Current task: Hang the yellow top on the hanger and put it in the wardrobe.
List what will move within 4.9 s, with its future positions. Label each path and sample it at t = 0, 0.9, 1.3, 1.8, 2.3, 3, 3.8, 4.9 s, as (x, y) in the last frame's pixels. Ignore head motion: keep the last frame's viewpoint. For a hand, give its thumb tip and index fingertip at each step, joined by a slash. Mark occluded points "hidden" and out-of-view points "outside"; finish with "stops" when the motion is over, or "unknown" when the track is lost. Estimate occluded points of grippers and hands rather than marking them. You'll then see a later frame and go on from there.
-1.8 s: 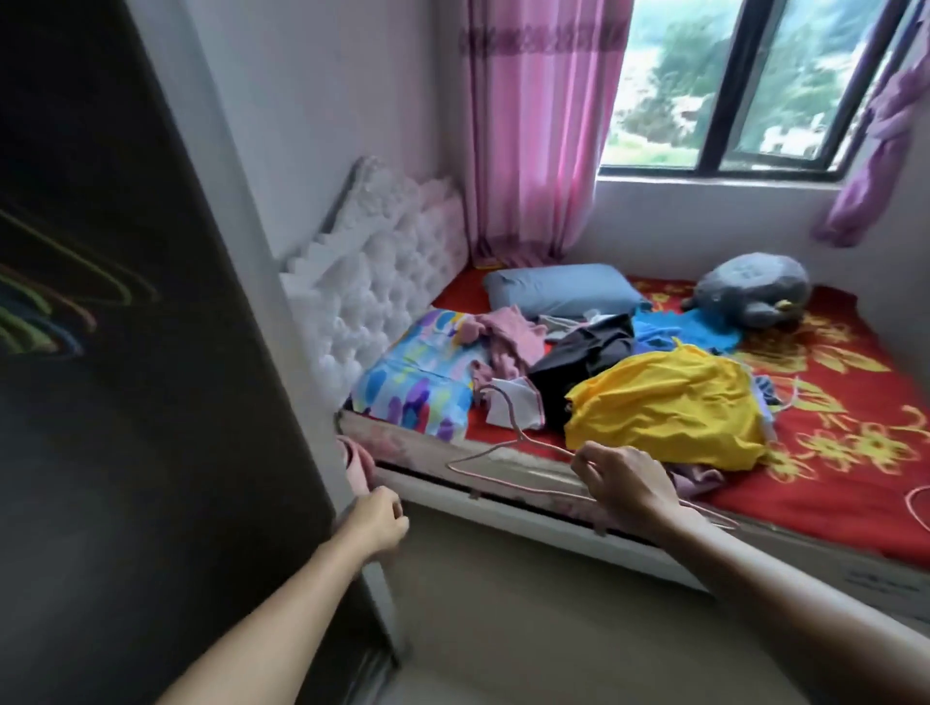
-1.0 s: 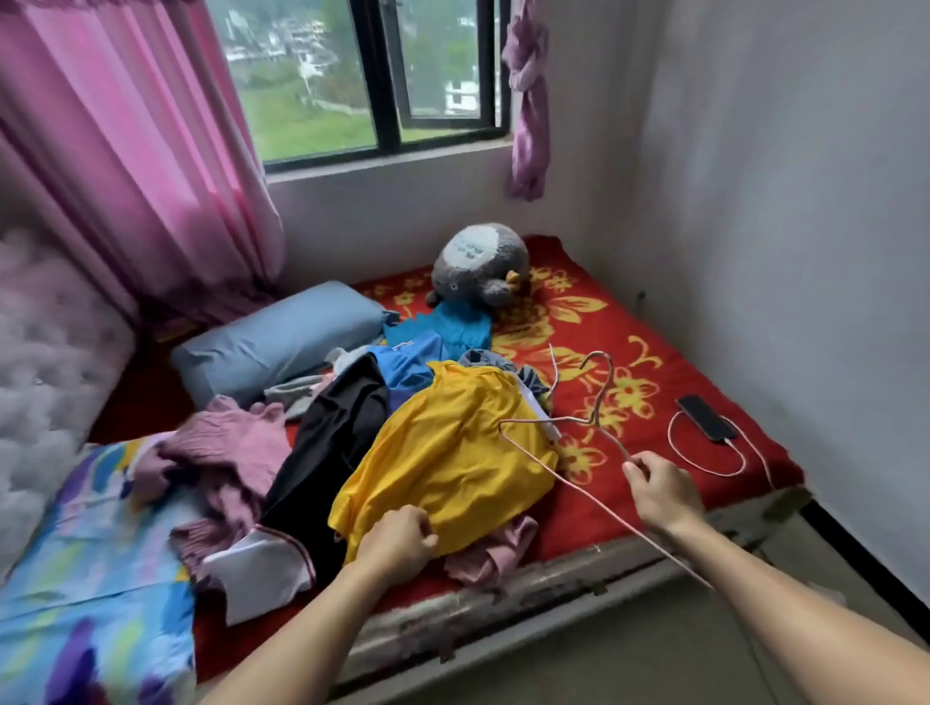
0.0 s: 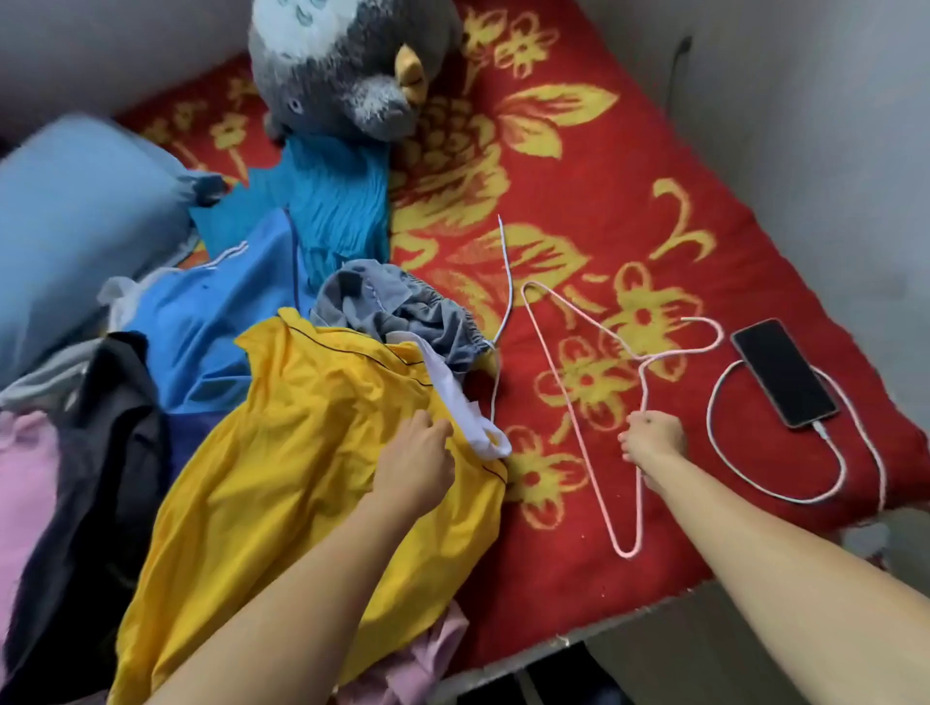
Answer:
pink wire hanger: (610, 390) (589, 405) stops
yellow polo shirt with white collar: (312, 501) (307, 536) (279, 579) outside outside hidden outside (245, 619)
left hand: (443, 447)/(447, 428) (270, 536)/(271, 537) (147, 579)/(158, 559) outside outside unknown
right hand: (626, 425)/(619, 430) (417, 527)/(441, 521) (287, 471)/(277, 408) (100, 655)/(79, 685) outside unknown

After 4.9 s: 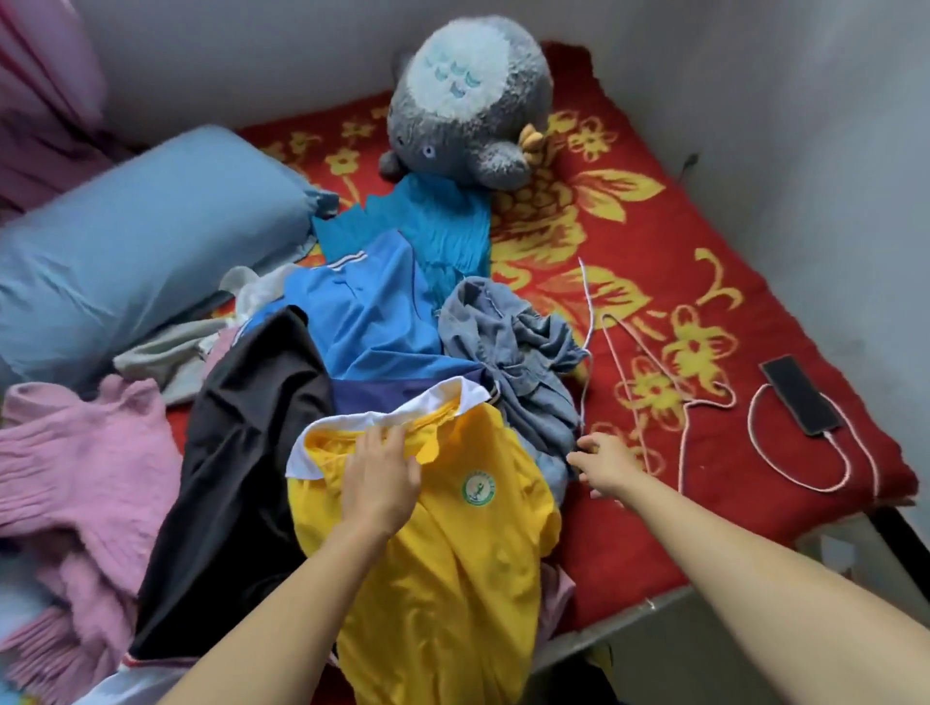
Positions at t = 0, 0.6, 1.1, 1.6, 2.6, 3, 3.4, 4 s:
pink wire hanger: (661, 407) (668, 408) (665, 378) (518, 332) (377, 445) (382, 435) (391, 425) (353, 472)
yellow polo shirt with white collar: (436, 545) (458, 506) (458, 506) (457, 544) (402, 543) (416, 548) (415, 546) (397, 581)
left hand: (412, 453)/(403, 433) (534, 445)/(526, 441) (537, 443)/(529, 436) (349, 470)/(339, 468) (286, 450)/(293, 447) (224, 512)/(245, 510) (256, 518)/(279, 521) (128, 548)/(108, 593)
right hand: (568, 458)/(575, 447) (686, 423)/(700, 426) (659, 363)/(660, 381) (531, 282)/(536, 324) (339, 408)/(353, 427) (352, 390)/(365, 413) (360, 382)/(372, 402) (310, 438)/(334, 452)

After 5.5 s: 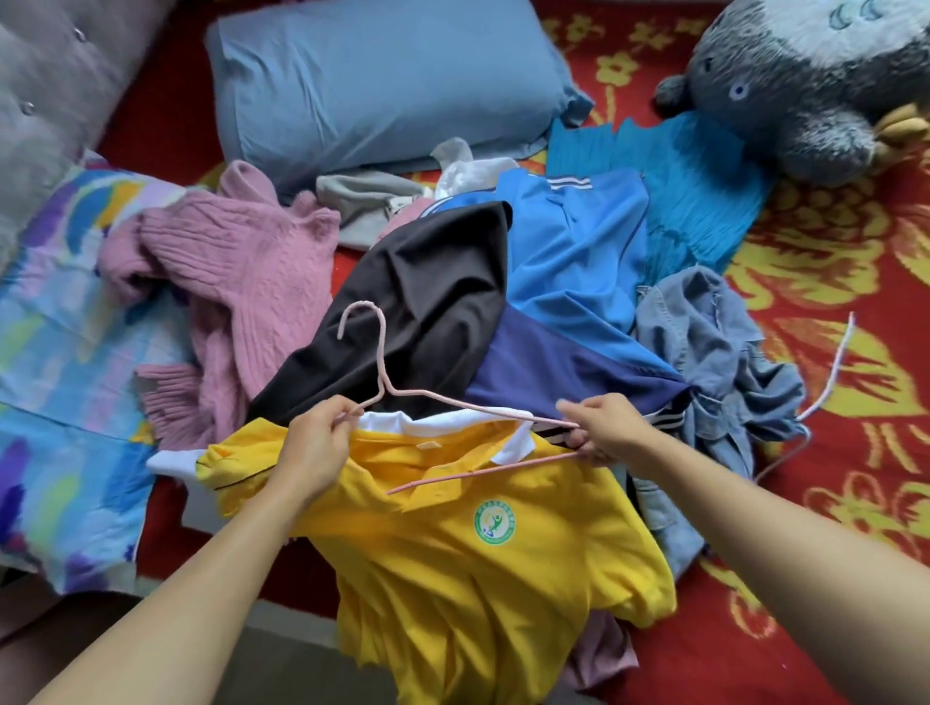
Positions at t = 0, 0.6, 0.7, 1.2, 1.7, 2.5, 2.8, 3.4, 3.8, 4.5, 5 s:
pink wire hanger: (400, 429) (340, 440) (339, 437) (344, 469) (417, 432) (551, 397) (529, 384) (519, 394) (523, 392) (438, 240) hidden
yellow polo shirt with white collar: (472, 560) (460, 567) (462, 566) (463, 562) (477, 555) (497, 542) (493, 531) (488, 532) (485, 533) (505, 529) hidden
left hand: (353, 416)/(362, 418) (319, 371)/(315, 412) (348, 387)/(323, 413) (391, 448)/(357, 456) (459, 398)/(447, 411) (433, 391)/(431, 395) (420, 369)/(418, 364) (424, 389)/(412, 376) (407, 393)/(408, 391) (75, 287)/(117, 251) unknown
right hand: (560, 410)/(568, 431) (496, 437)/(527, 461) (505, 431)/(519, 455) (566, 396)/(565, 420) (591, 430)/(586, 433) (666, 434)/(656, 443) (649, 419)/(630, 420) (567, 435)/(575, 443) (533, 368)/(534, 376) (453, 139)/(479, 208) unknown

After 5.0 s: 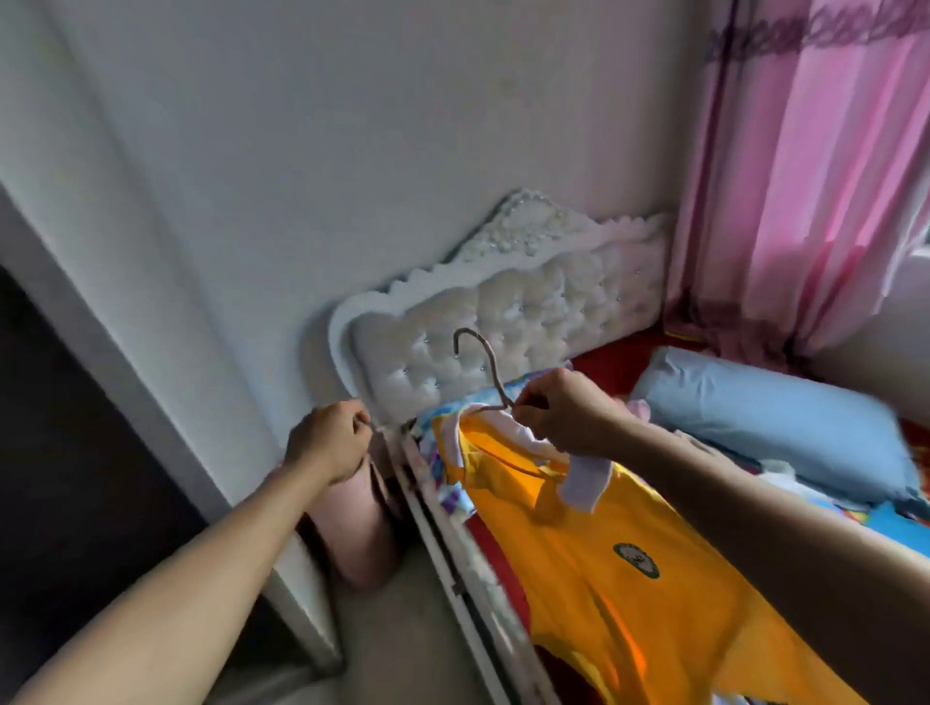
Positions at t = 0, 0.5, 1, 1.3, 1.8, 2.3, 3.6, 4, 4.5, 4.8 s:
pink wire hanger: (511, 433) (53, 516) outside outside outside outside outside outside hidden hidden
yellow polo shirt with white collar: (639, 589) outside outside outside outside outside outside outside hidden hidden
purple wire hanger: hidden hidden outside outside hidden hidden outside outside (141, 470) (359, 602)
left hand: (361, 425)/(366, 423) outside outside outside outside outside outside outside (51, 503)/(58, 502) (169, 588)/(173, 583)
right hand: (516, 409)/(525, 425) (36, 490)/(32, 513) outside outside outside outside outside outside outside outside

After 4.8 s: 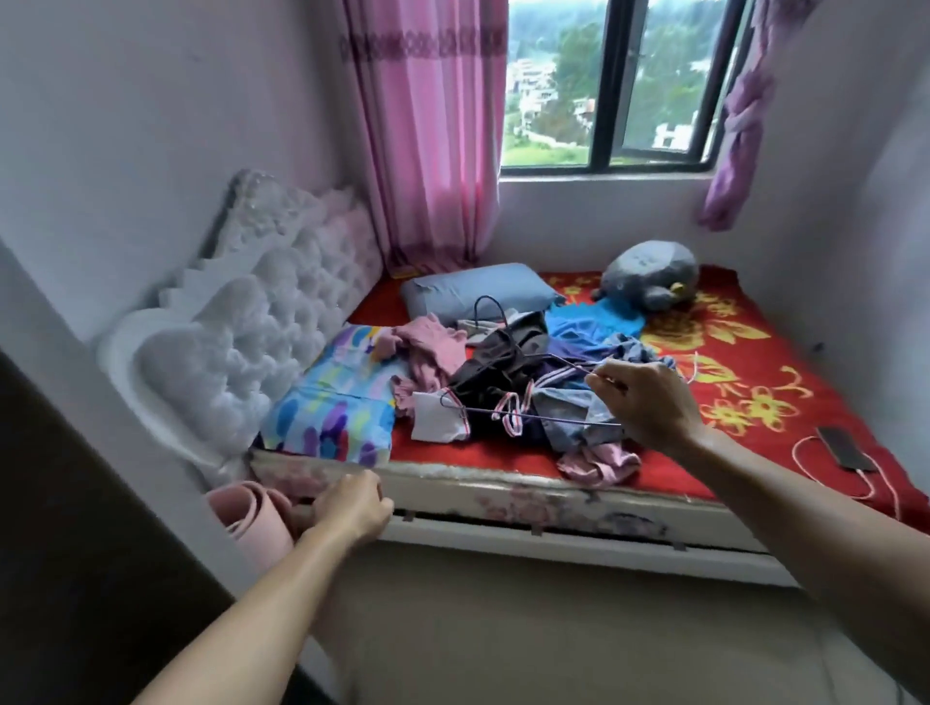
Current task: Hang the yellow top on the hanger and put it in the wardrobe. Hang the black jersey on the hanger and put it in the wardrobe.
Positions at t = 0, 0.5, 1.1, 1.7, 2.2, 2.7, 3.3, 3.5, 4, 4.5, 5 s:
purple wire hanger: (516, 385) (658, 351) (640, 341) (614, 375) (609, 364) stops
black jersey with red and white trim: (497, 371) (497, 371) (497, 371) (497, 371) (505, 371) (548, 368) (552, 366) (548, 353) (540, 344) (536, 363) (535, 366)
left hand: (388, 498)/(380, 502) (515, 372)/(511, 375) (559, 354)/(555, 357) (515, 386)/(514, 389) (458, 389)/(458, 384) (516, 364)/(514, 352) (586, 388)/(586, 388) (573, 354)/(573, 359) (552, 348)/(555, 348) (551, 386)/(553, 384) (558, 378)/(559, 379)
right hand: (592, 380)/(596, 387) (691, 334)/(689, 343) (667, 325)/(660, 332) (611, 363)/(616, 366) (508, 404)/(507, 405) (614, 332)/(608, 333) (640, 385)/(641, 386) (616, 398)/(623, 401) (601, 343)/(604, 351) (603, 377)/(602, 379) (594, 403)/(591, 406)

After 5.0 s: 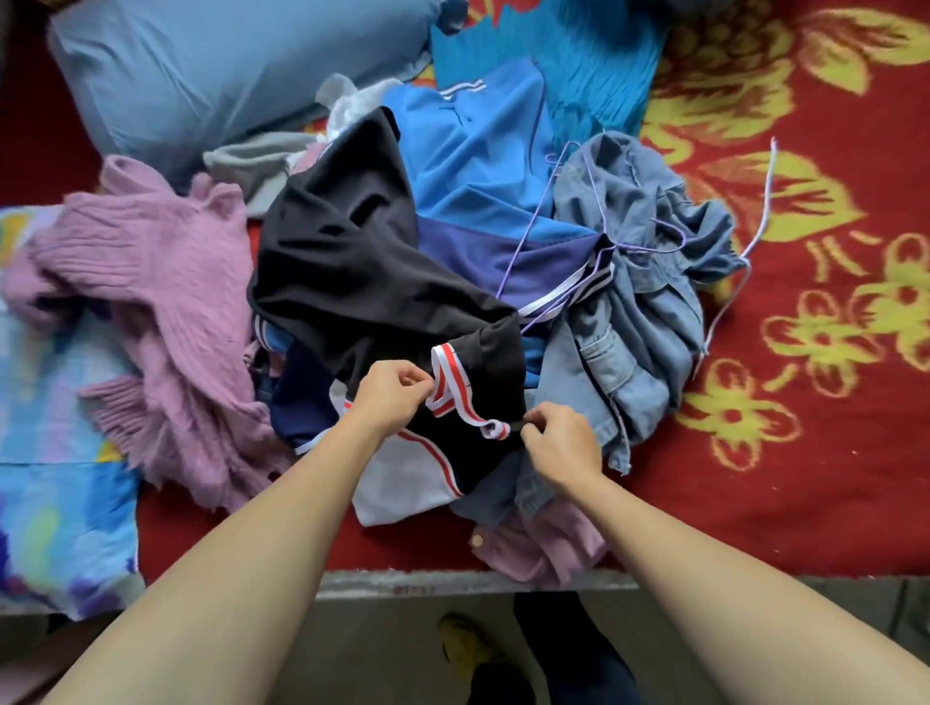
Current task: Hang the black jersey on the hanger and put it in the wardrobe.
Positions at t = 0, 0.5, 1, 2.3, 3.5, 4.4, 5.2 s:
purple wire hanger: (567, 243) (567, 243) (567, 243) (567, 243) (561, 285) (459, 314) (420, 348)
black jersey with red and white trim: (385, 305) (418, 307) (337, 383) (450, 508) (462, 447) (449, 449) (441, 462)
left hand: (432, 386)/(434, 389) (418, 378)/(411, 388) (119, 428)/(130, 456) (314, 385)/(311, 397) (367, 298)/(369, 299) (350, 309)/(342, 334) (366, 319)/(379, 325)
right hand: (530, 426)/(523, 423) (601, 370)/(598, 359) (514, 429)/(524, 436) (615, 394)/(613, 408) (529, 200)/(539, 226) (413, 262)/(435, 278) (450, 296)/(453, 312)

